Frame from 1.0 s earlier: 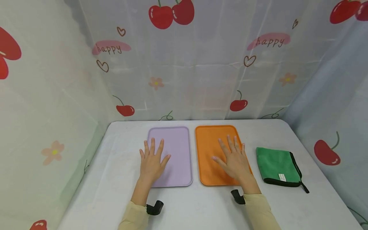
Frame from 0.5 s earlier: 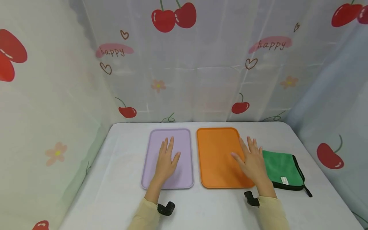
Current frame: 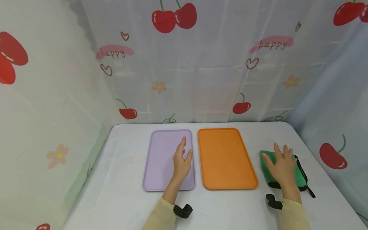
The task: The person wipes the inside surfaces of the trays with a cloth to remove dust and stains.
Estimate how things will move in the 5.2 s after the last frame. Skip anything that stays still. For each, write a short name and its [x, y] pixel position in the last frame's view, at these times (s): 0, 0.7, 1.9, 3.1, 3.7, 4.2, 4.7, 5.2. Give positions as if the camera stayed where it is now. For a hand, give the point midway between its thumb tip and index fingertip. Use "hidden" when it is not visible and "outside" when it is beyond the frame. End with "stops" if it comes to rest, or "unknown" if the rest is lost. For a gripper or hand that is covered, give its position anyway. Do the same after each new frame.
green cloth with black trim: [283, 171] [283, 171] [281, 168] [278, 168] [277, 166] [281, 156] [278, 141] [256, 134]
left hand: [190, 144] [201, 146] [206, 148] [206, 150] [207, 148] [203, 146] [195, 144] [194, 146]
right hand: [271, 149] [273, 155] [273, 156] [273, 158] [274, 155] [279, 145] [275, 129] [252, 120]

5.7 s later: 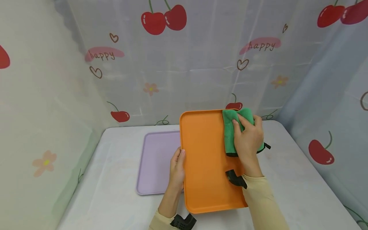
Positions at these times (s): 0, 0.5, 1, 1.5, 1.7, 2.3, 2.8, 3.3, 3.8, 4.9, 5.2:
green cloth with black trim: [241, 131] [234, 131] [218, 133] [202, 137] [202, 137] [205, 137] [222, 137] [234, 137] [233, 138] [205, 144] [201, 146]
right hand: [238, 116] [230, 116] [213, 118] [197, 123] [196, 124] [202, 123] [220, 123] [234, 122] [234, 123] [201, 130] [195, 132]

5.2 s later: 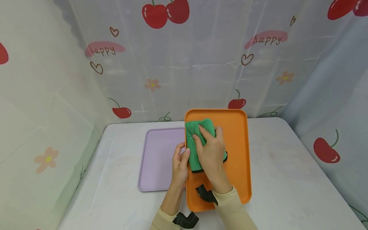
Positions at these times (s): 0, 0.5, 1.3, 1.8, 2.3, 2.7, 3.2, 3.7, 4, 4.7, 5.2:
green cloth with black trim: [204, 144] [203, 144] [223, 141] [236, 140] [237, 141] [235, 142] [219, 145] [202, 150] [203, 150] [209, 149] [226, 147]
right hand: [197, 130] [197, 129] [220, 125] [234, 125] [234, 126] [232, 127] [214, 129] [196, 134] [196, 135] [203, 133] [221, 132]

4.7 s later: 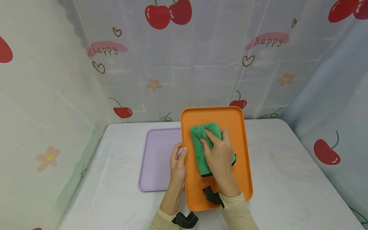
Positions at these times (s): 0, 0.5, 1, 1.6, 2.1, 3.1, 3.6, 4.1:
green cloth with black trim: [210, 149] [227, 148] [237, 147] [236, 148] [227, 150] [203, 157] [203, 157] [208, 157]
right hand: [204, 134] [222, 132] [235, 132] [235, 133] [222, 134] [196, 141] [195, 142] [202, 141]

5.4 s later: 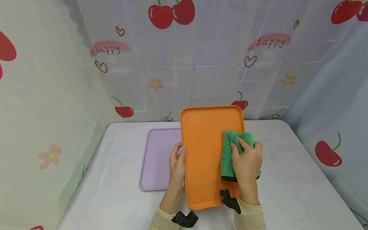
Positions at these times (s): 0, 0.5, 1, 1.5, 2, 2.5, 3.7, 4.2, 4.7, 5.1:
green cloth with black trim: [239, 156] [230, 158] [212, 161] [203, 164] [202, 163] [211, 162] [238, 161] [235, 161] [224, 163] [214, 166]
right hand: [238, 140] [226, 142] [206, 145] [195, 149] [195, 148] [204, 147] [237, 145] [232, 145] [220, 147] [208, 150]

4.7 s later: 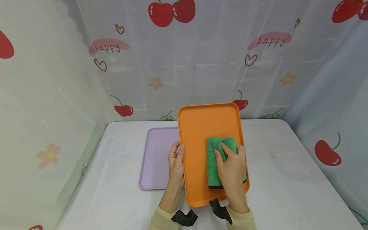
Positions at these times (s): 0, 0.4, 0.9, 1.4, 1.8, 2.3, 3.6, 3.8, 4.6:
green cloth with black trim: [224, 162] [214, 165] [203, 170] [203, 170] [206, 170] [217, 168] [240, 166] [239, 166] [224, 170]
right hand: [220, 146] [208, 149] [195, 155] [195, 155] [199, 155] [211, 152] [237, 150] [237, 150] [219, 154]

